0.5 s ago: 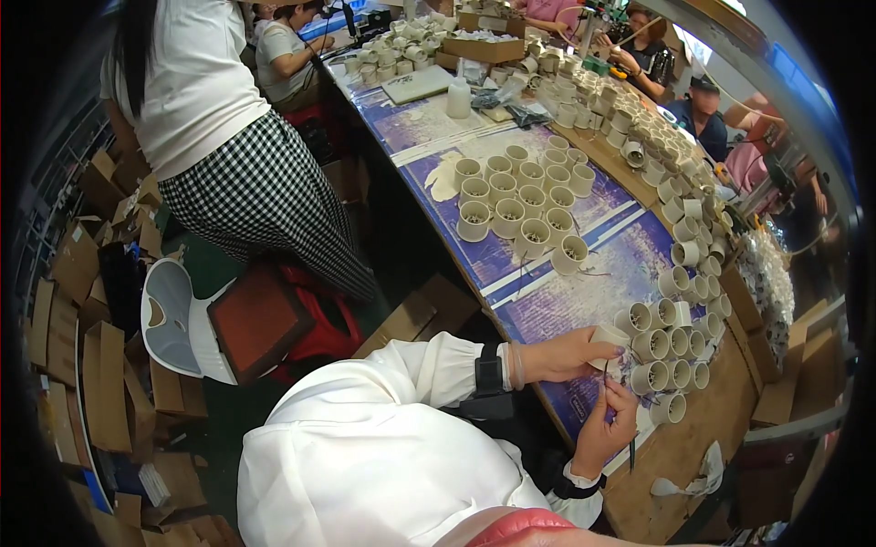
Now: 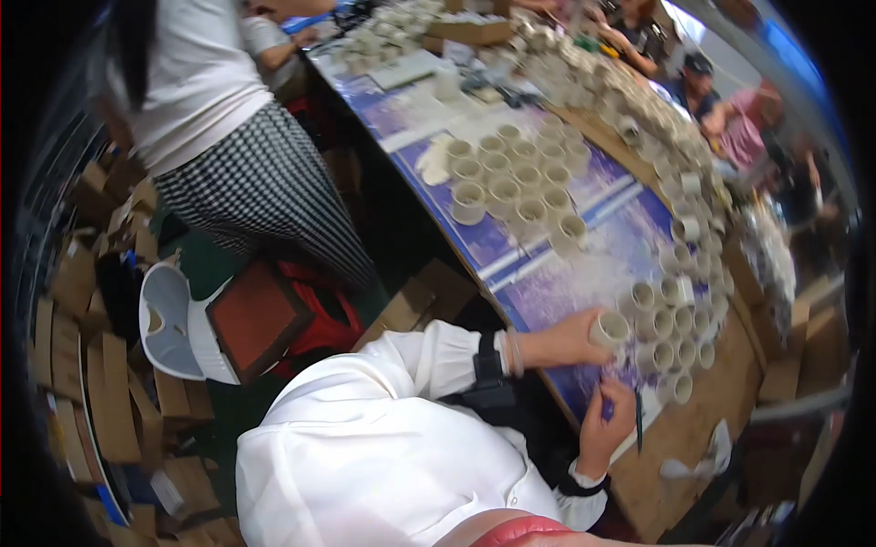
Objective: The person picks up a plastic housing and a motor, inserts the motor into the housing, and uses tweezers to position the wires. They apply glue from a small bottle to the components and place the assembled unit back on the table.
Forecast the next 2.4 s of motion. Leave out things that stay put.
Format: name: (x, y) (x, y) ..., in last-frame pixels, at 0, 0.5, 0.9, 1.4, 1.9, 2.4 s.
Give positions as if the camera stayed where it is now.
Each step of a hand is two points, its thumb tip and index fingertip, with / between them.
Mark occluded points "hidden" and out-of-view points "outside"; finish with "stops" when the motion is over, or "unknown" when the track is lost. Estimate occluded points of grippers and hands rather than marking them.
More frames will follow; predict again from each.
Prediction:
cream cylindrical plastic housing with motor: (610, 330) (584, 328) (586, 334) stops
dark tweezers: (638, 414) (635, 395) (636, 380) (653, 392) (625, 363) (626, 363)
left hand: (607, 357)/(618, 324) (584, 351)/(595, 316) (583, 356)/(598, 320) (574, 366)/(598, 333) unknown
right hand: (599, 387)/(607, 387) (643, 414)/(649, 406) (633, 403)/(639, 389) (633, 379)/(640, 377) (606, 356)/(618, 354) (607, 354)/(619, 354)

